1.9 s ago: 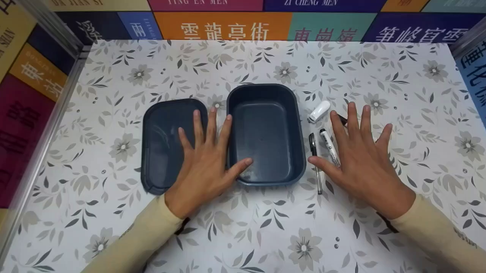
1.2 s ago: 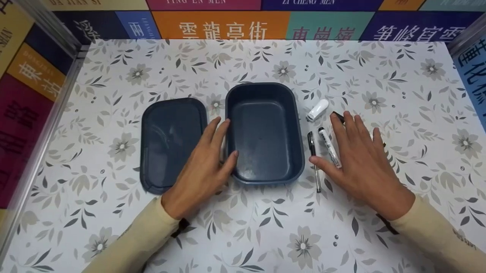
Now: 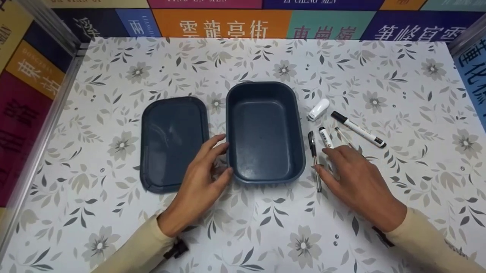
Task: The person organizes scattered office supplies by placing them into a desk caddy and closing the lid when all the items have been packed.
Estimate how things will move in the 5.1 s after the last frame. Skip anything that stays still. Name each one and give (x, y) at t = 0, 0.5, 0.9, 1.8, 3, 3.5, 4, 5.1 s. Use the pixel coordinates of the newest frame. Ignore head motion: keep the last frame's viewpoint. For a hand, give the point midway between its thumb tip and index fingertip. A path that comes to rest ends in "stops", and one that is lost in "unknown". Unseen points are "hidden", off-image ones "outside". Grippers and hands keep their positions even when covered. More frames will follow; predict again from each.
black-capped gel pen: (315, 161) (315, 161) (315, 161) (318, 154) (328, 136) (324, 130) (305, 135) (283, 133)
right hand: (324, 156) (322, 154) (320, 151) (327, 156) (335, 135) (330, 128) (310, 132) (286, 125)

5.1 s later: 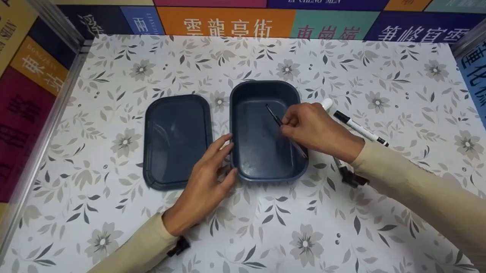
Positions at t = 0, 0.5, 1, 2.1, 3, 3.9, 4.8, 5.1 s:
black-capped gel pen: (286, 131) (279, 134) (274, 131) (262, 129) (262, 138) stops
right hand: (289, 124) (282, 127) (277, 126) (264, 125) (254, 123) (272, 122) (300, 128) (309, 129)

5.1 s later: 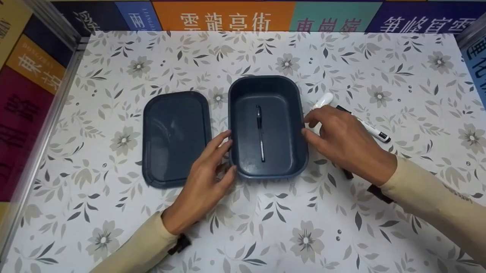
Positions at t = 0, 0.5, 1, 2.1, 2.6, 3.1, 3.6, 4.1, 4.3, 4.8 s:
white marker with black cap: (345, 169) (345, 169) (345, 169) (336, 152) (337, 151) (335, 149) (329, 147) (324, 143) (321, 142) (310, 138)
right hand: (309, 125) (319, 131) (328, 132) (334, 135) (335, 136) (333, 132) (329, 127) (324, 123) (321, 122) (311, 118)

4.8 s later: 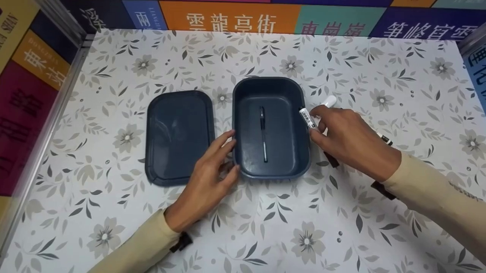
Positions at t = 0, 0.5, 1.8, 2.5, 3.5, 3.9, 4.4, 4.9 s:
white marker with black cap: (319, 137) (308, 135) (295, 130) (283, 125) (266, 125) (261, 125) (256, 126) (244, 135)
right hand: (315, 120) (304, 119) (294, 117) (283, 112) (264, 112) (260, 113) stops

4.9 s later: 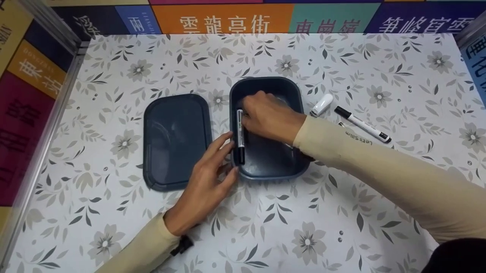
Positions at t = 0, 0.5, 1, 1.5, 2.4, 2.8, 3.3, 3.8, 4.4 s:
right hand: (252, 116) (266, 108) (282, 109) (297, 112) (328, 118) (340, 121) (352, 130) (356, 135) (358, 140)

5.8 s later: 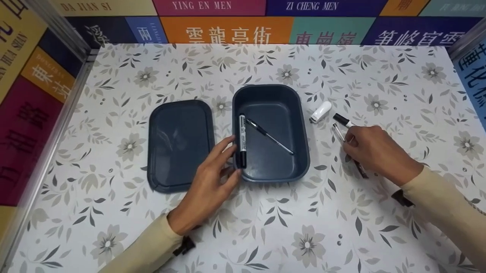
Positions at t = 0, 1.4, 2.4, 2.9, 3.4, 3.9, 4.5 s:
clear pen with dark grip: (350, 152) (327, 135) (307, 123) (297, 122) (288, 122) (281, 121) (278, 121)
right hand: (349, 143) (326, 123) (307, 112) (300, 113) (291, 114) (282, 114) (279, 114)

